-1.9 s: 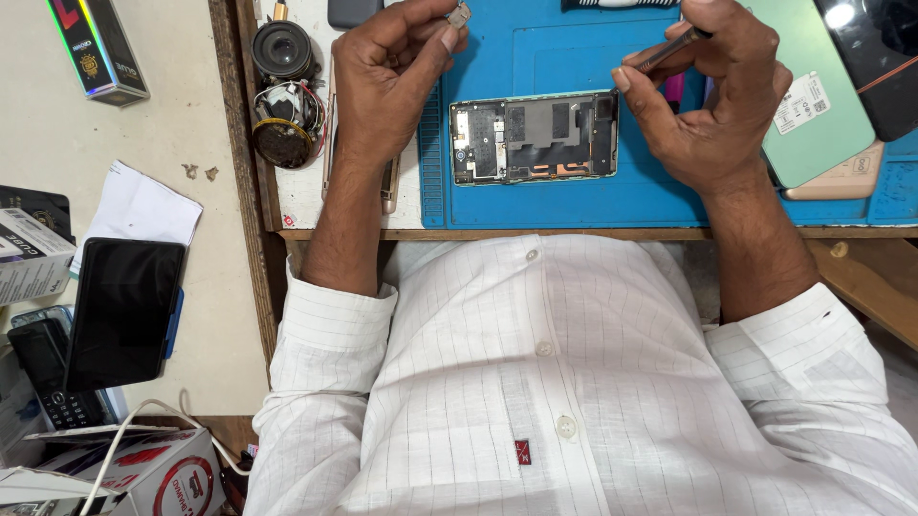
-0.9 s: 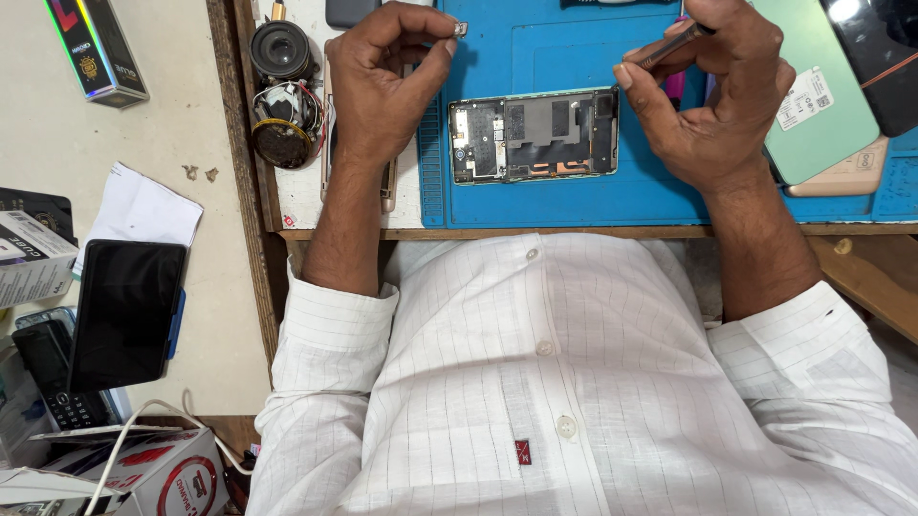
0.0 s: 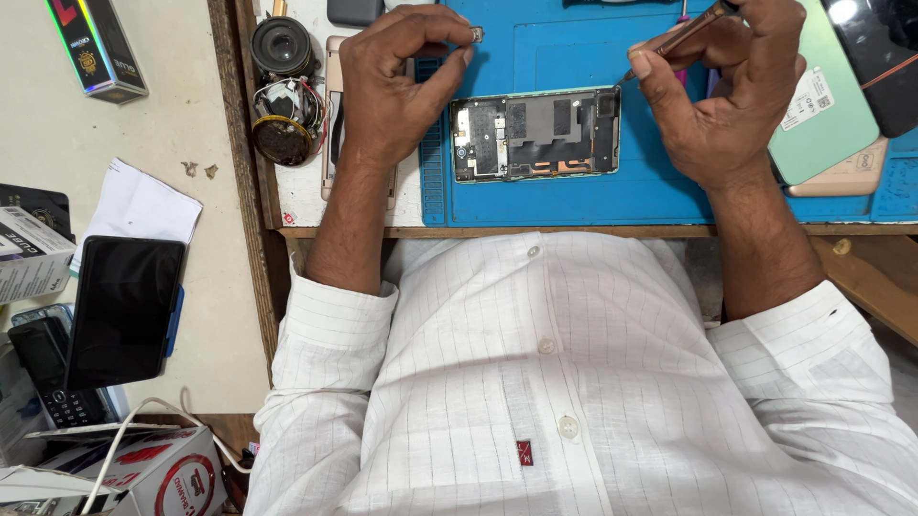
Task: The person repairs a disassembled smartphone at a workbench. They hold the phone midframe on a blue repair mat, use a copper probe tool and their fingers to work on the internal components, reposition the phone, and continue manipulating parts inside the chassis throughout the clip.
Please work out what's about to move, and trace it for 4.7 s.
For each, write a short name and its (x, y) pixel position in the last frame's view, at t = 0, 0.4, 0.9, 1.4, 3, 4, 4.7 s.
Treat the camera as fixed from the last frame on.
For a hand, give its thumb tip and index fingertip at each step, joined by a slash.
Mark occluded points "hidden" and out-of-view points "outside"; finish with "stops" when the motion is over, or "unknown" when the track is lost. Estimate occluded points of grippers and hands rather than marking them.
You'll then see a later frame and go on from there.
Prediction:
disassembled smartphone midframe: (535, 135) (535, 135) (535, 135) (535, 135) (320, 50) (428, 75) (542, 134)
copper precision screwdriver: (677, 39) (677, 38) (678, 40) (676, 42) (658, 52) (686, 42) (711, 30)
small silver metal bracket: (476, 34) (474, 30) (472, 31) (495, 50) stops
left hand: (465, 45)/(469, 33) (470, 44)/(466, 26) (467, 45)/(461, 42) (458, 28)/(458, 19) outside/(279, 18) (386, 24)/(390, 30) (519, 101)/(501, 72)
right hand: (650, 55)/outside (652, 58)/outside (649, 58)/outside (646, 56)/outside (706, 37)/(707, 61) (773, 2)/outside (768, 3)/outside

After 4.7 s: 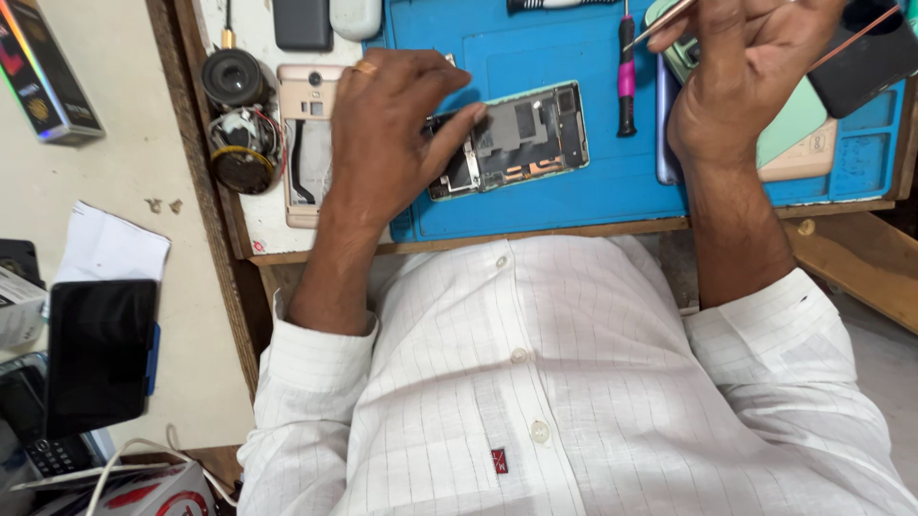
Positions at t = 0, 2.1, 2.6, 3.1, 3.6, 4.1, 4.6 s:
copper precision screwdriver: (660, 24) (596, 48) (588, 47) (601, 60) (556, 12) (531, 26) (522, 46)
small silver metal bracket: (449, 59) (449, 59) (449, 59) (449, 59) (452, 62) (464, 67) (476, 71)
right hand: outside (556, 170)/(577, 63) (557, 166)/(574, 66) (558, 155)/(566, 55) (529, 68)/(522, 26) (507, 63)/(498, 33) (499, 91)/(491, 63)

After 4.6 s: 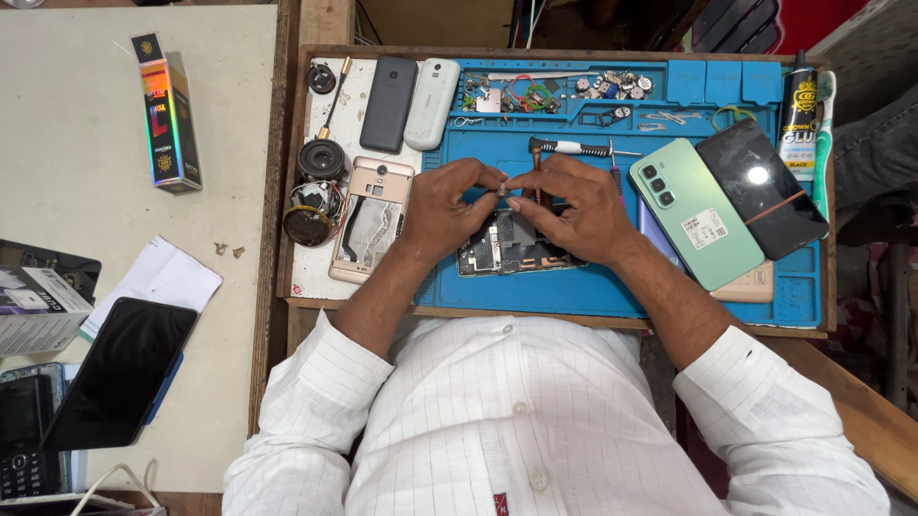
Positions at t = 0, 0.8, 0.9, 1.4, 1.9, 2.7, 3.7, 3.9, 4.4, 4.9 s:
copper precision screwdriver: (538, 176) (538, 183) (543, 175) (547, 186) (541, 183) (559, 150) (567, 152) stops
left hand: (496, 192)/(494, 186) (499, 197)/(495, 191) (494, 189)/(493, 186) (528, 201)/(526, 173) (512, 188)/(512, 176) (498, 183)/(499, 163) (514, 198)/(513, 171) (513, 199)/(513, 171) (511, 200)/(507, 173) (509, 205)/(504, 160)
right hand: (516, 205)/(512, 184) (521, 201)/(516, 189) (528, 191)/(522, 184) (544, 176)/(529, 193) (536, 180)/(519, 182) (571, 143)/(564, 129) (574, 156)/(609, 95) (572, 157)/(605, 97) (560, 171)/(588, 122) (566, 161)/(600, 110)

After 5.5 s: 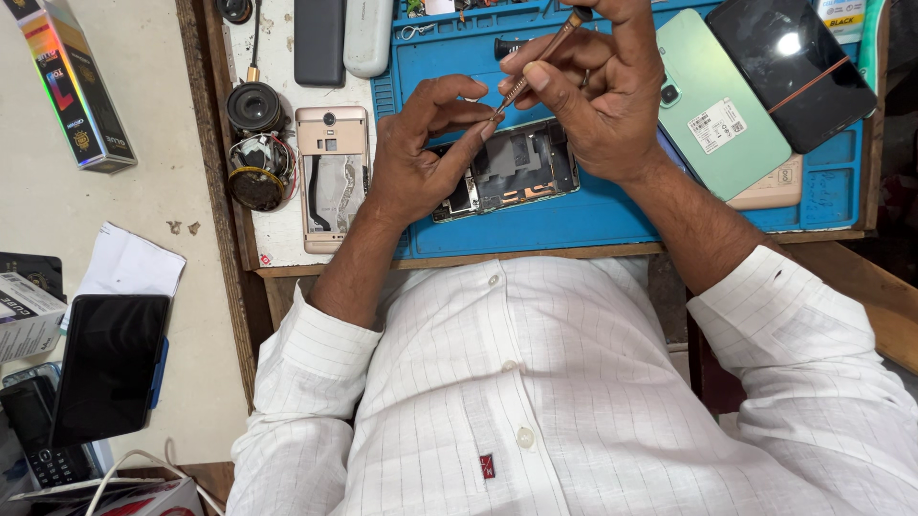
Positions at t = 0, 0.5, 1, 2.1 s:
copper precision screwdriver: (538, 64) (532, 77) (522, 84) (546, 61)
right hand: (539, 72)/(566, 1) (523, 89)/(557, 30) (512, 96)/(535, 32) (535, 70)/(578, 0)

